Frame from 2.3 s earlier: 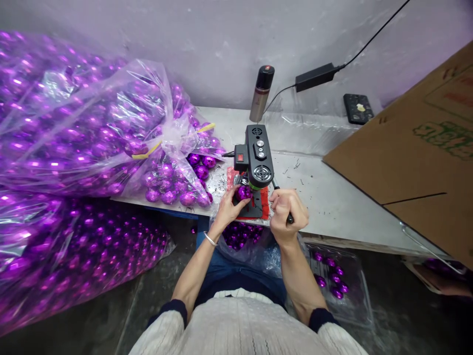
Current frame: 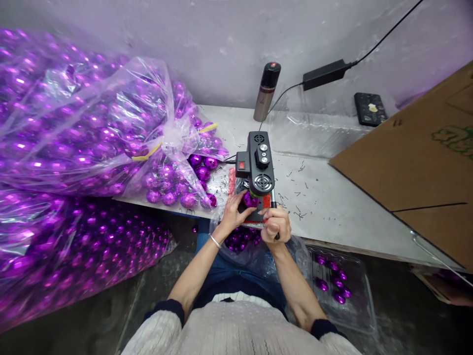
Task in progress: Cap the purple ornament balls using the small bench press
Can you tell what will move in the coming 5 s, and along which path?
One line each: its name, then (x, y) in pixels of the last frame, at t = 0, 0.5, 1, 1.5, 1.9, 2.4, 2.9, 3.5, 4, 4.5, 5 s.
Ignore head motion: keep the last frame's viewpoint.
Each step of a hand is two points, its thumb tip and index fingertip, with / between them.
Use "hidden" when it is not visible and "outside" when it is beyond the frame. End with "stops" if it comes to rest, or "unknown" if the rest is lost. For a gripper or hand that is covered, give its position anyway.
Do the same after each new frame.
black press lever handle: (276, 228) (291, 222) (284, 228) (284, 229) (284, 228) (285, 227) (285, 216) stops
purple ornament ball: (203, 174) (203, 174) (203, 174) (201, 177) (214, 190) (228, 201) (229, 210) (321, 281) hidden hidden hidden
left hand: (255, 208)/(247, 191) (254, 208)/(246, 191) (237, 206)/(230, 186) (213, 175)/(206, 162) (209, 183)/(217, 183) (221, 193)/(232, 193) (218, 197)/(237, 206) (258, 247)/(257, 245) (230, 225)/(224, 222) (208, 199)/(207, 195) (214, 175)/(216, 163)
right hand: (271, 224)/(263, 225) (280, 207)/(271, 215) (276, 212)/(269, 222) (277, 212)/(268, 223) (275, 212)/(268, 222) (277, 212)/(269, 221) (264, 221)/(287, 204) (318, 271)/(317, 275) unknown

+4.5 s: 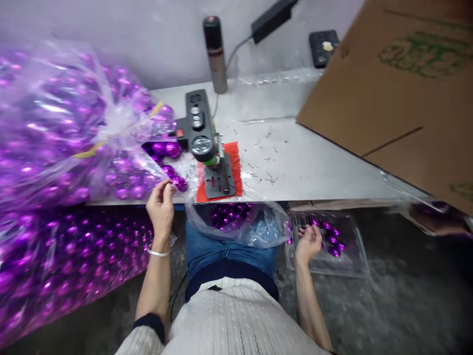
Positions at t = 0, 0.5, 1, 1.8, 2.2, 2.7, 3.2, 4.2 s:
black press lever handle: (224, 177) (224, 177) (221, 178) (216, 179) (218, 179) (218, 178) (219, 179) (224, 190)
purple ornament ball: hidden (160, 151) (170, 163) (190, 187) (207, 178) (208, 176) (208, 176) (212, 175)
left hand: (169, 184)/(169, 180) (179, 160)/(177, 148) unknown

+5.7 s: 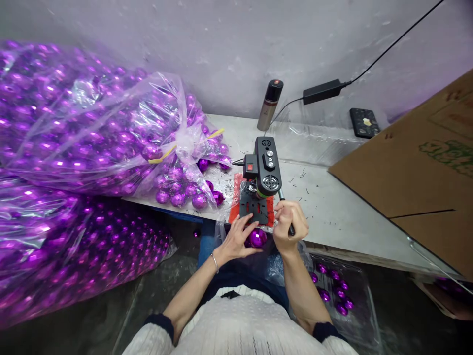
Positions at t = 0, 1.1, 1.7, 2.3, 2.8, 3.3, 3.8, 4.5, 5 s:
black press lever handle: (290, 224) (287, 224) (295, 217) (293, 221) (287, 224) (281, 226) (276, 224) (288, 225) (287, 223)
purple ornament ball: (217, 197) (231, 199) (245, 200) (253, 202) (255, 203) (255, 203) (254, 203) (260, 247) hidden
left hand: (260, 249)/(257, 220) (231, 200)/(227, 188) (251, 205)/(242, 192) (259, 211)/(251, 194) (259, 213)/(252, 195) (258, 213)/(252, 195) (259, 212)/(253, 195) (257, 240)/(253, 214) (215, 185)/(208, 175)
right hand: (284, 210)/(274, 221) (282, 211)/(273, 221) (286, 203)/(278, 214) (284, 208)/(275, 216) (280, 213)/(272, 220) (277, 221)/(268, 223) (275, 221)/(266, 223) (281, 211)/(272, 220) (281, 211)/(272, 220)

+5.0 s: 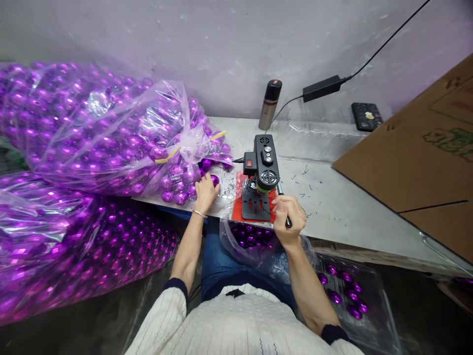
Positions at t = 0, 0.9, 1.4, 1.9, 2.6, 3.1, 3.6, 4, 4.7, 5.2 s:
black press lever handle: (287, 216) (294, 209) (294, 212) (291, 216) (282, 221) (287, 219) (289, 216) (288, 217) (294, 210) (293, 214)
purple ornament ball: (213, 181) (244, 194) (254, 196) (257, 198) (257, 197) (256, 198) (254, 244) hidden hidden hidden
purple ornament ball: hidden hidden hidden hidden hidden hidden (225, 161) (226, 163) (245, 198) (255, 197)
left hand: (218, 184)/(211, 175) (247, 194)/(240, 189) (260, 206)/(252, 191) (263, 209)/(255, 191) (262, 208)/(255, 192) (263, 208)/(255, 192) (255, 226)/(248, 201) (229, 170)/(232, 159) (249, 203)/(243, 191) (259, 208)/(253, 192)
right hand: (280, 205)/(272, 214) (286, 194)/(277, 205) (285, 197)/(276, 207) (283, 204)/(274, 212) (278, 217)/(269, 218) (283, 206)/(273, 214) (282, 204)/(274, 214) (281, 204)/(273, 215) (286, 195)/(277, 208) (284, 199)/(275, 209)

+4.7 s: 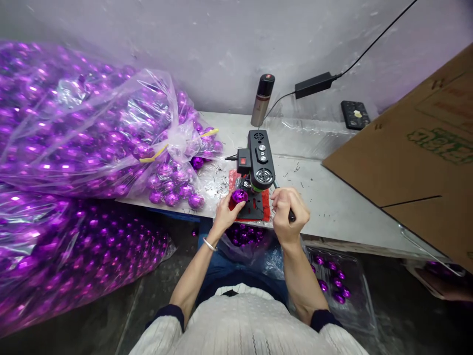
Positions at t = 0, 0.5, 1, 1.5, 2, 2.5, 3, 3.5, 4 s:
black press lever handle: (289, 211) (288, 214) (286, 215) (283, 216) (276, 219) (275, 220) (286, 215) (281, 219) (281, 218)
purple ornament ball: (239, 198) (249, 198) (250, 195) (252, 196) (251, 196) (250, 196) (250, 213) hidden hidden
left hand: (243, 202)/(236, 189) (252, 206)/(246, 191) (252, 206)/(245, 190) (253, 207)/(248, 191) (253, 208)/(247, 192) (253, 208)/(248, 191) (253, 225)/(249, 205) (203, 168)/(201, 158) (211, 167)/(205, 158)
right hand: (280, 196)/(272, 209) (279, 200)/(269, 209) (278, 201)/(269, 210) (275, 205)/(268, 213) (272, 214)/(263, 217) (271, 216)/(262, 219) (279, 202)/(270, 213) (275, 206)/(267, 216) (275, 205)/(267, 216)

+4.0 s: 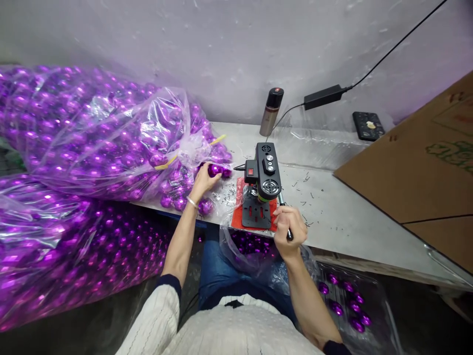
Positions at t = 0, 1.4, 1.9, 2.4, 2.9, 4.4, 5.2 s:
purple ornament ball: (214, 171) (258, 206) (259, 206) (258, 205) (258, 223) hidden hidden
purple ornament ball: (225, 172) (225, 172) (225, 172) (225, 172) (225, 172) (249, 202) (254, 206)
left hand: (220, 174)/(214, 165) (263, 216)/(256, 199) (263, 216)/(256, 200) (263, 217)/(256, 199) (256, 232)/(257, 217) (252, 206)/(244, 197) (261, 213)/(252, 198)
right hand: (282, 215)/(274, 225) (282, 216)/(274, 223) (278, 223)/(271, 226) (279, 226)/(270, 228) (285, 211)/(277, 221) stops

